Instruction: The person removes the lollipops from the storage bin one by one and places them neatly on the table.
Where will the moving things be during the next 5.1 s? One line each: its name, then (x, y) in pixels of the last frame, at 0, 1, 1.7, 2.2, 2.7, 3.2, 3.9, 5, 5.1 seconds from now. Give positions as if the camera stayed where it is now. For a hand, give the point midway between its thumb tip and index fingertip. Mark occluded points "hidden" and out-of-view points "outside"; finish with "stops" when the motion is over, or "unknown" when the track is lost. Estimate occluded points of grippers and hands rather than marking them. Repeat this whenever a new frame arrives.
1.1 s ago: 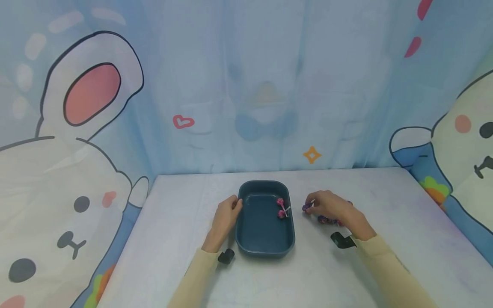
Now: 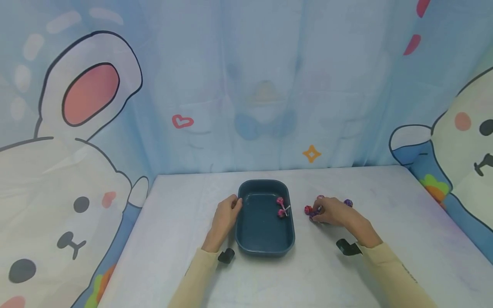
pink lollipop: (281, 213) (281, 213) (281, 213) (281, 213) hidden hidden hidden (291, 202) (296, 201)
right hand: (324, 214) (322, 199) (301, 193) (284, 201) (285, 208) (287, 206) (279, 209) (302, 203) (306, 203)

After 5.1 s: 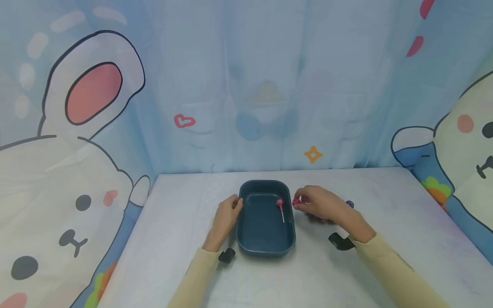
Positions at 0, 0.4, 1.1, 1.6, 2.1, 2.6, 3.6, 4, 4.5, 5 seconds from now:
pink lollipop: (297, 202) (325, 195) (333, 197) (333, 198) hidden hidden (332, 200) stops
right hand: (307, 203) (332, 197) (344, 196) (344, 197) (341, 188) (330, 183) (290, 186) (281, 197) (287, 201) (288, 199)

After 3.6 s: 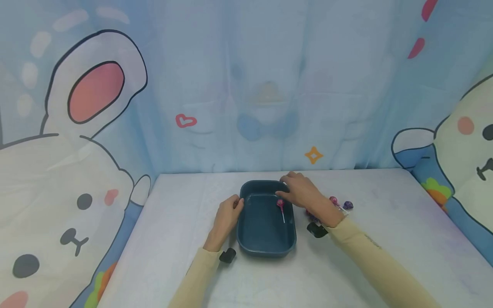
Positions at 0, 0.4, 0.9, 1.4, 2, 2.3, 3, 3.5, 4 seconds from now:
pink lollipop: (280, 204) hidden hidden hidden hidden hidden (280, 198) (295, 194) hidden
right hand: (292, 187) (282, 198) (288, 202) (289, 200) (290, 200) (288, 204) (291, 200) (306, 195) unknown

